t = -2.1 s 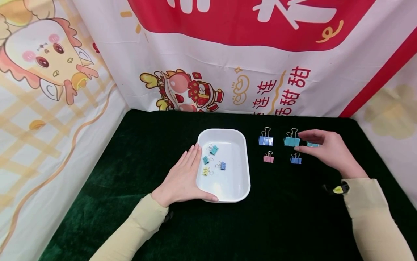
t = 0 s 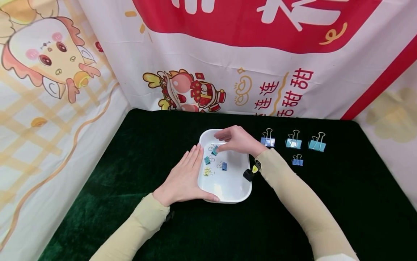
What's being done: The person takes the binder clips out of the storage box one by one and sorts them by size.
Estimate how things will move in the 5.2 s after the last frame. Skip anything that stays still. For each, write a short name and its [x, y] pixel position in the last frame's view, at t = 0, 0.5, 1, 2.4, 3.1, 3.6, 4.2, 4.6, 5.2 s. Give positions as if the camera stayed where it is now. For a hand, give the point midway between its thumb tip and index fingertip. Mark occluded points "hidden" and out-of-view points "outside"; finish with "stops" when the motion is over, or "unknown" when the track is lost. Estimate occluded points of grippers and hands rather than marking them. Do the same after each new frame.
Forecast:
medium teal binder clip: [215, 151] [216, 150] [214, 157] [212, 148] [236, 138] [257, 138] [283, 141] [304, 148] [320, 158]
right hand: [211, 143] [212, 149] [213, 157] [210, 149] [235, 140] [256, 140] [282, 143] [302, 149] [318, 159]

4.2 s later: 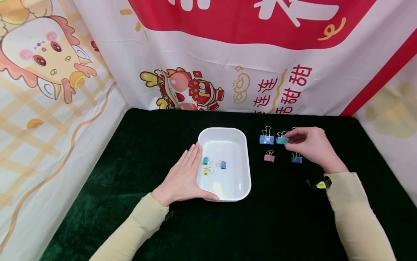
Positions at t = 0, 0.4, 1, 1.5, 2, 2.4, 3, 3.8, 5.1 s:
medium teal binder clip: [282, 139] [303, 146] [319, 155] [319, 160] stops
right hand: [281, 141] [302, 147] [317, 156] [317, 161] [316, 161] [319, 151] [293, 142] [236, 159] [218, 165]

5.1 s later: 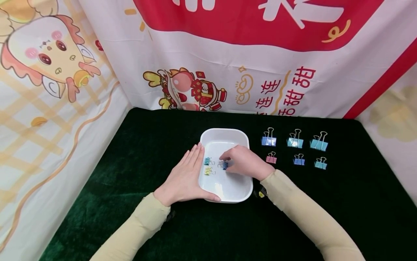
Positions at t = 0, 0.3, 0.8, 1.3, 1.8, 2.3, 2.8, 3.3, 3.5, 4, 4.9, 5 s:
small blue binder clip: [225, 165] [224, 167] [225, 164] [241, 151] [270, 149] [275, 164] [271, 175] stops
right hand: [220, 165] [219, 168] [220, 165] [236, 152] [265, 150] [270, 164] [270, 176] [270, 172] [270, 165] [258, 150] [218, 161] [216, 162]

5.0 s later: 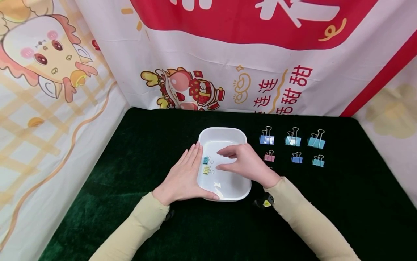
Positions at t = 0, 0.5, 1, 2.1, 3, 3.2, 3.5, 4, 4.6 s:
small yellow binder clip: [207, 170] [207, 170] [207, 170] [207, 169] [209, 174] [211, 173] [210, 167] [219, 161] [251, 150]
right hand: [214, 161] [209, 161] [208, 163] [207, 166] [207, 173] [207, 172] [208, 169] [215, 162] [246, 151]

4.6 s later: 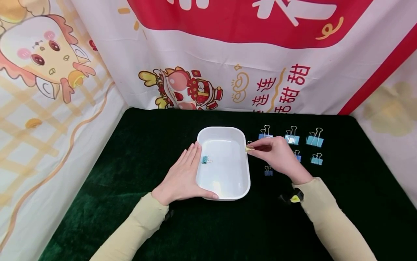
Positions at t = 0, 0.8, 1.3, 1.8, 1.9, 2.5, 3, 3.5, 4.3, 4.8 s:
small yellow binder clip: [250, 149] [292, 159] [300, 173] [301, 176] stops
right hand: [244, 150] [288, 159] [297, 173] [297, 175] [297, 175] [300, 158] [271, 152] [239, 157] [210, 158] [208, 155]

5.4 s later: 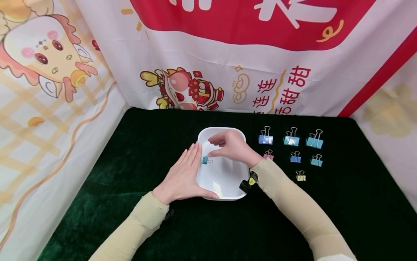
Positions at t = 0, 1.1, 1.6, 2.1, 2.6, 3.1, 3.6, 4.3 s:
small teal binder clip: [205, 160] [205, 159] [203, 161] [204, 160] [210, 161] [209, 162] [209, 159] [228, 139]
right hand: [205, 148] [202, 159] [202, 161] [204, 157] [205, 156] [204, 158] [205, 158] [225, 137]

